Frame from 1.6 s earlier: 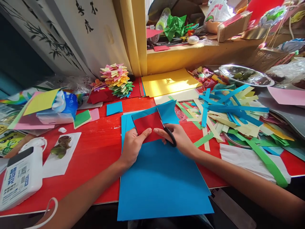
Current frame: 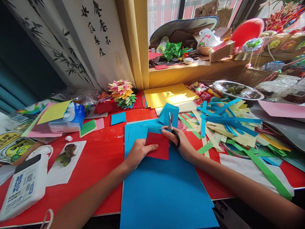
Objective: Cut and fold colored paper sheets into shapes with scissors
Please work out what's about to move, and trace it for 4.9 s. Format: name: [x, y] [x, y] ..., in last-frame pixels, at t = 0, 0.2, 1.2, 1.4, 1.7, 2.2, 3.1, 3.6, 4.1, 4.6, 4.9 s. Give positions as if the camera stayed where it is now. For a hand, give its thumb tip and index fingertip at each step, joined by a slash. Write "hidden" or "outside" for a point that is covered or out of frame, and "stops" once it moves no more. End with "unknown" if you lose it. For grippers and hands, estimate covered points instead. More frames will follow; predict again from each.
black-handled scissors: [173, 132] [172, 132] [172, 140] [168, 147] stops
red paper square: [158, 146] [156, 146] [136, 127] [132, 125] [139, 130] [140, 130] [140, 130] [141, 131] [142, 130] [143, 131] [145, 132]
small blue paper piece: [155, 129] [159, 131] [148, 120] [144, 116] [152, 120] [152, 120] [152, 120] [153, 121] [154, 121] [155, 122] [156, 123]
left hand: [160, 145]/[160, 142] [158, 144]/[156, 141] [143, 129]/[143, 134] [138, 128]/[131, 138] [144, 132]/[125, 149] [146, 134]/[129, 149] [146, 134]/[129, 149] [147, 134]/[129, 150] [148, 134]/[131, 149] [150, 135]/[141, 148] [151, 135]/[148, 146]
right hand: [162, 133]/[165, 135] [163, 137]/[165, 131] [161, 143]/[162, 142] [158, 150]/[158, 151] [158, 149]/[157, 150] [158, 153]/[156, 148] [157, 150]/[160, 152] [157, 149]/[160, 152] [157, 148]/[161, 151] stops

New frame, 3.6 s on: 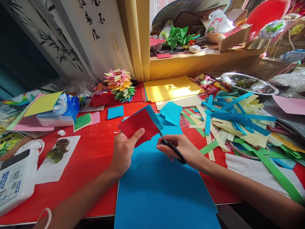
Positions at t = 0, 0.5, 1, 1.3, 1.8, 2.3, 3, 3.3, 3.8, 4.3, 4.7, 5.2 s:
red paper square: [139, 127] [140, 126] [141, 128] [142, 128] [143, 129] [146, 132] [147, 132] [148, 133] [150, 135] stops
small blue paper piece: [152, 116] [153, 116] [154, 117] [155, 118] [156, 119] [158, 122] [158, 122] [159, 123] hidden hidden hidden hidden
left hand: [145, 130]/[125, 148] [146, 131]/[126, 147] [148, 131]/[138, 147] [150, 132]/[146, 144] [151, 132]/[152, 139] [152, 134]/[153, 138] [153, 135]/[153, 143] [154, 136]/[151, 144] [156, 139]/[153, 143] [158, 140]/[142, 152] [157, 139]/[139, 152] [157, 140]/[143, 153]
right hand: [157, 148]/[160, 151] [157, 147]/[161, 150] [157, 147]/[160, 149] [158, 146]/[162, 149] [160, 147]/[162, 149] [161, 148]/[164, 149] [160, 146]/[164, 148] [163, 148]/[166, 148] [157, 152]/[161, 148] [156, 144]/[168, 147] stops

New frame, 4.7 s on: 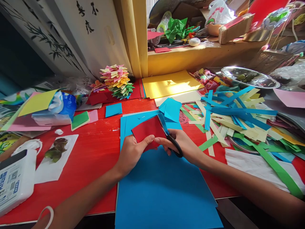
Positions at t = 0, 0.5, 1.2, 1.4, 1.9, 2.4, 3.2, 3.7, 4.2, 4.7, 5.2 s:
black-handled scissors: [170, 137] [170, 137] [170, 137] [168, 135] [174, 130] [166, 141] [156, 151] [156, 150] stops
red paper square: [149, 132] [150, 133] [152, 134] [151, 134] [120, 114] hidden hidden hidden [97, 134] stops
stack of small blue paper squares: [113, 109] [113, 109] [113, 109] [113, 109] [113, 109] [113, 109] [113, 109] [113, 109] [113, 109] [113, 109] [108, 115]
left hand: [156, 136]/[138, 149] [156, 137]/[141, 150] [158, 138]/[151, 148] [156, 135]/[154, 138] [126, 117]/[120, 120] unknown
right hand: [155, 140]/[166, 145] [156, 141]/[166, 145] [156, 139]/[166, 145] [157, 136]/[166, 144] [168, 123]/[158, 130] [155, 152]/[158, 139] [163, 164]/[151, 146] [164, 160]/[152, 143] [161, 161]/[149, 141] [161, 160]/[149, 141] [156, 155]/[151, 145]

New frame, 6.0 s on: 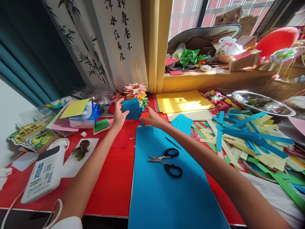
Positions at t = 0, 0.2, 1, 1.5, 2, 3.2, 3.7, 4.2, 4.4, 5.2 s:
small blue paper piece: [132, 109] [130, 110] [133, 114] [132, 114] [128, 111] [132, 119] hidden hidden hidden hidden
stack of small blue paper squares: [132, 110] [130, 111] [132, 115] [132, 114] [128, 111] [132, 119] hidden hidden hidden hidden
narrow blue paper strip: [143, 123] [143, 123] [143, 123] [143, 123] [143, 123] hidden hidden [167, 122] [175, 118] hidden
left hand: [128, 111]/[124, 100] [127, 113]/[122, 103] [129, 115]/[135, 109] [129, 114]/[129, 107] [126, 110]/[126, 106] [130, 114]/[130, 108] [135, 117]/[136, 113] stops
right hand: [140, 119]/[142, 109] [134, 118]/[136, 110] [134, 115]/[134, 110] [137, 115]/[136, 113] [141, 108]/[139, 109] unknown

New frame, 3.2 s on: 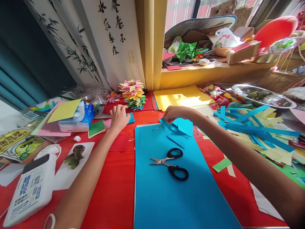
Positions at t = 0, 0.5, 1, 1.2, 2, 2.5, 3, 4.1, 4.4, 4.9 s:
narrow blue paper strip: hidden hidden [169, 120] [176, 116] hidden hidden hidden hidden hidden hidden
narrow blue paper strip: [163, 124] [163, 124] [163, 124] [163, 124] [164, 125] [181, 116] hidden hidden hidden hidden
left hand: [128, 113]/[127, 107] [134, 116]/[134, 112] [135, 116]/[135, 111] [135, 116]/[135, 112] [135, 116]/[136, 112] [135, 115]/[136, 111] [134, 115]/[135, 111] [134, 115]/[135, 112] [134, 114]/[135, 110] [176, 136]/[175, 133]

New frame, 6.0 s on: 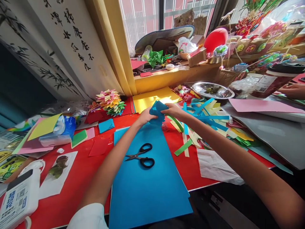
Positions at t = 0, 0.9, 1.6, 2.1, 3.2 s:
wide blue paper offcuts: [158, 111] [213, 112] [204, 116] stops
large blue paper sheet: [145, 172] [145, 172] [145, 172] [145, 172] [142, 165]
left hand: [160, 118]/[158, 110] [208, 107]/[201, 104] [145, 166]/[148, 152] [120, 171]/[121, 161] [105, 221]/[103, 202]

